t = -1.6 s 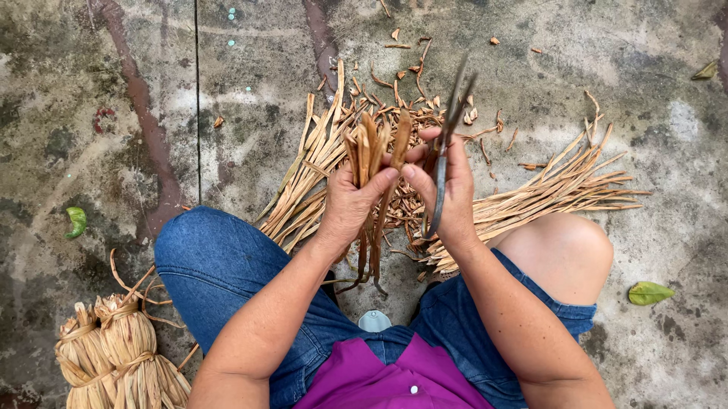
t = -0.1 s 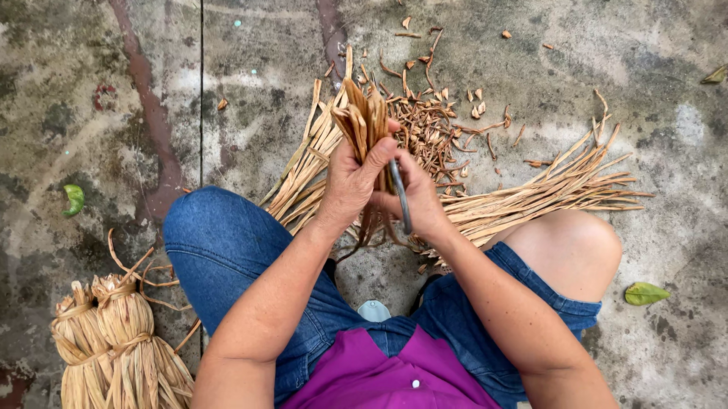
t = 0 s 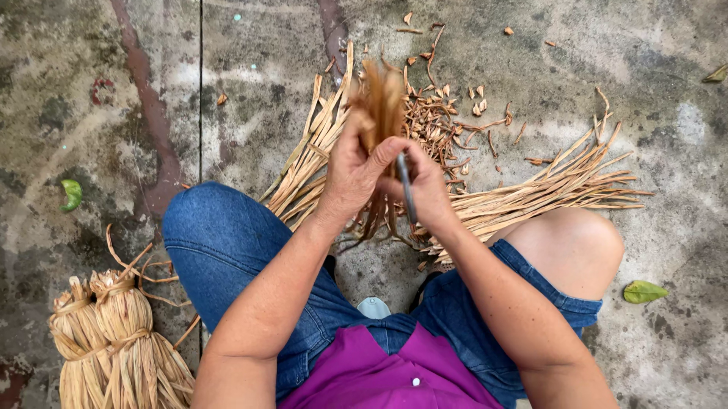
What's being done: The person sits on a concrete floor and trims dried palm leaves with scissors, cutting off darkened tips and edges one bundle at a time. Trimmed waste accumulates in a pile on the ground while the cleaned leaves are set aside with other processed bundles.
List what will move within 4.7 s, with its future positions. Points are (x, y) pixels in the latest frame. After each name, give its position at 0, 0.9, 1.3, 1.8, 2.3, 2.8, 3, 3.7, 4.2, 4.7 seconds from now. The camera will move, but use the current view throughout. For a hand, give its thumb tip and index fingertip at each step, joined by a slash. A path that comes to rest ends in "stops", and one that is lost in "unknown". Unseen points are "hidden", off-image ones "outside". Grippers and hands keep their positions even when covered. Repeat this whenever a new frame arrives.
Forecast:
large metal scissors: (404, 176) (380, 238) (392, 228) (433, 164) (415, 162) (437, 150) (462, 143) (456, 149) (432, 165) (491, 132)
bunch of dried palm leaves: (379, 148) (345, 166) (318, 171) (319, 194) (322, 193) (322, 196) (320, 194) (321, 201) (319, 215) (317, 214)
left hand: (392, 140)/(383, 110) (321, 86)/(339, 62) (310, 88)/(327, 70) (345, 116)/(344, 102) (358, 132)/(358, 110) (357, 134)/(360, 111) (349, 134)/(354, 111) (357, 149)/(371, 133) (367, 159)/(375, 139) (352, 162)/(366, 143)
right hand: (373, 182)/(382, 146) (375, 263)/(369, 234) (401, 249)/(389, 217) (425, 199)/(430, 151) (409, 195)/(414, 156) (423, 185)/(426, 155) (447, 171)/(444, 146) (442, 171)/(441, 156) (418, 198)/(425, 162) (470, 147)/(462, 140)

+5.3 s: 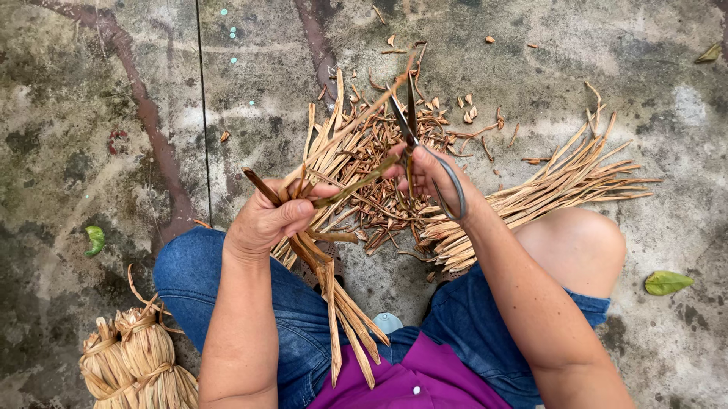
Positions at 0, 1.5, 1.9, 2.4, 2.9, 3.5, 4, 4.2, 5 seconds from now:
large metal scissors: (413, 142) outside outside hidden hidden (659, 200) (641, 189) (623, 177) (604, 143)
bunch of dried palm leaves: (309, 241) (556, 192) (527, 209) hidden hidden hidden hidden hidden hidden
single dried palm leaf strip: (381, 209) (381, 209) (381, 209) (381, 209) (381, 209) (350, 190) (231, 195) (158, 198) hidden
left hand: (309, 207)/(327, 190) (511, 223)/(517, 191) (472, 243)/(479, 217) (392, 275)/(389, 273) (334, 329)/(333, 326) (347, 179)/(334, 170) unknown
right hand: (419, 149)/(397, 153) outside outside (687, 213)/(669, 214) (650, 189)/(633, 192) (642, 185)/(624, 187) (644, 170)/(624, 171) (642, 159)/(622, 160) (617, 121)/(605, 120)

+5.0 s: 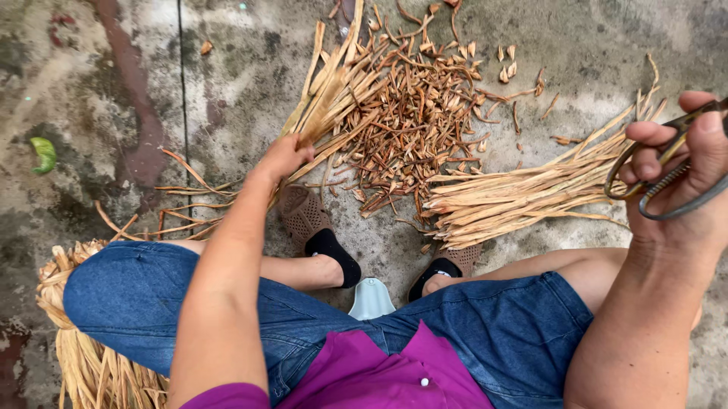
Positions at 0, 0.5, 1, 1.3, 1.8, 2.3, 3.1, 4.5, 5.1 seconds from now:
large metal scissors: (677, 153) (568, 93) (519, 105) (635, 89) (600, 85) (531, 96) (445, 147) (455, 149) (494, 131)
bunch of dried palm leaves: (307, 131) (320, 120) (433, 147) (445, 167) (452, 177) (431, 166) (389, 131) (391, 141) (384, 145)
left hand: (323, 146)/(315, 143) (336, 126)/(343, 131) (434, 169)/(445, 162) (440, 186)/(454, 180) (443, 196)/(453, 186) (444, 156)/(459, 159) (391, 103)/(402, 76) (408, 121)/(412, 102) (415, 145)/(421, 112)
right hand: (707, 131)/(687, 124) (532, 115)/(547, 84) (465, 148)/(503, 99) (552, 117)/(603, 74) (528, 122)/(565, 68) (470, 139)/(505, 85) (416, 186)/(435, 131) (424, 170)/(434, 147) (462, 149)/(465, 121)

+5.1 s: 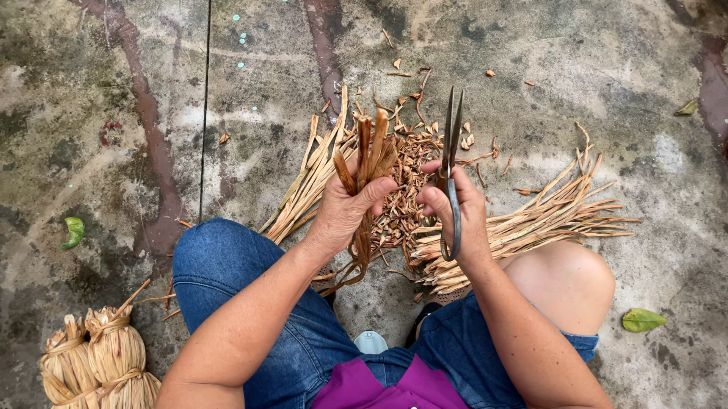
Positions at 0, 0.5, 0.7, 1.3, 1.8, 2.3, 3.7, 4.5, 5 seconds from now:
large metal scissors: (447, 173) (459, 173) (468, 165) (475, 166) (479, 163) (476, 171) (434, 188) (482, 164) (457, 170)
bunch of dried palm leaves: (364, 187) (371, 190) (384, 204) (384, 203) (391, 216) (388, 204) (376, 203) (399, 212) (396, 211)
left hand: (387, 183)/(390, 162) (385, 181)/(402, 186) (398, 194)/(415, 204) (399, 196)/(405, 196) (418, 235)/(420, 203) (411, 208)/(402, 183) (395, 187)/(401, 186) (422, 215)/(414, 180) (421, 219)/(413, 185)
right hand: (425, 187)/(426, 169) (424, 196)/(436, 161) (429, 189)/(444, 156) (433, 189)/(448, 158) (436, 185)/(450, 152) (430, 184)/(449, 158) (405, 197)/(421, 176) (439, 177)/(459, 149) (427, 182)/(441, 155)

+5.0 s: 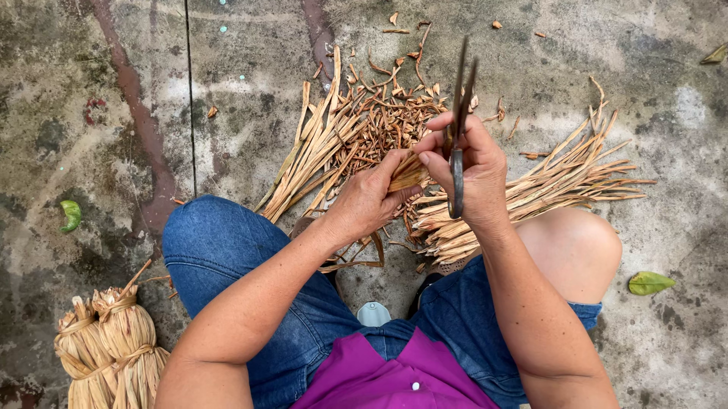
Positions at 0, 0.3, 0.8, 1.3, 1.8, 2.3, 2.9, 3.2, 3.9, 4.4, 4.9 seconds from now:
large metal scissors: (456, 136) (471, 134) (476, 132) (436, 172) (430, 165) (419, 146) (466, 128) (488, 119) (507, 103) (383, 192) (376, 184)
bunch of dried palm leaves: (392, 184) (383, 176) (379, 178) (357, 173) (355, 169) (362, 155) (446, 122) (452, 131) (320, 110) (291, 96) (300, 100)
left hand: (419, 191)/(410, 155) (394, 172)/(390, 131) (404, 171)/(412, 158) (376, 150)/(383, 139) (376, 147)/(382, 138) (374, 138)/(378, 128) (379, 143)/(366, 95) (422, 212)/(420, 172) (294, 81)/(313, 85) (243, 77)/(257, 58) (259, 83)/(275, 67)
right hand: (424, 152)/(438, 121) (424, 159)/(445, 124) (437, 150)/(452, 120) (411, 193)/(419, 155) (408, 194)/(413, 165) (392, 187)/(408, 138) (422, 129)/(443, 102) (459, 107)/(482, 76) (493, 106)/(490, 92) (372, 218)/(373, 191) (362, 214)/(375, 178)

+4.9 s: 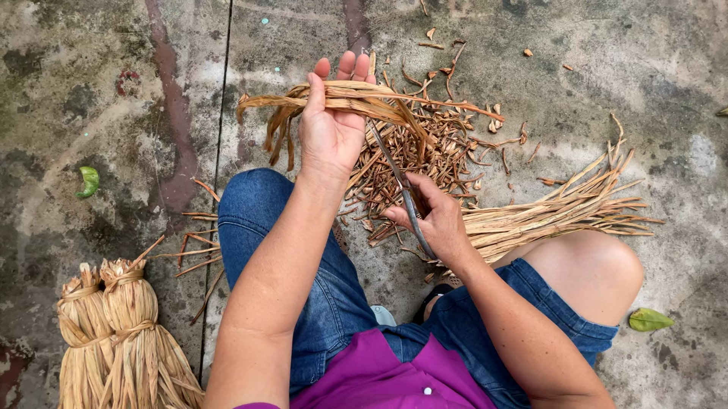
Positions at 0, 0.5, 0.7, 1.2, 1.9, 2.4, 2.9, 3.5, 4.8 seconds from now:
large metal scissors: (405, 187) (403, 187) (402, 189) (402, 184) (426, 176) (453, 172) (394, 189) (411, 165) (422, 194)
bunch of dried palm leaves: (344, 98) (341, 99) (340, 100) (345, 103) (322, 96) (303, 91) (282, 86) (284, 95) (272, 92)
left hand: (308, 75)/(325, 62) (306, 76)/(323, 63) (305, 77)/(323, 63) (314, 80)/(332, 67) (283, 76)/(301, 61) (263, 71)/(279, 57) (231, 69)/(245, 54) (234, 74)/(250, 58) (225, 73)/(240, 59)
right hand: (388, 215)/(404, 182) (386, 213)/(402, 180) (384, 213)/(402, 180) (383, 209)/(404, 173) (402, 193)/(411, 170) (435, 182)/(426, 176) (400, 195)/(375, 194) (417, 172)/(391, 174) (411, 186)/(403, 189)

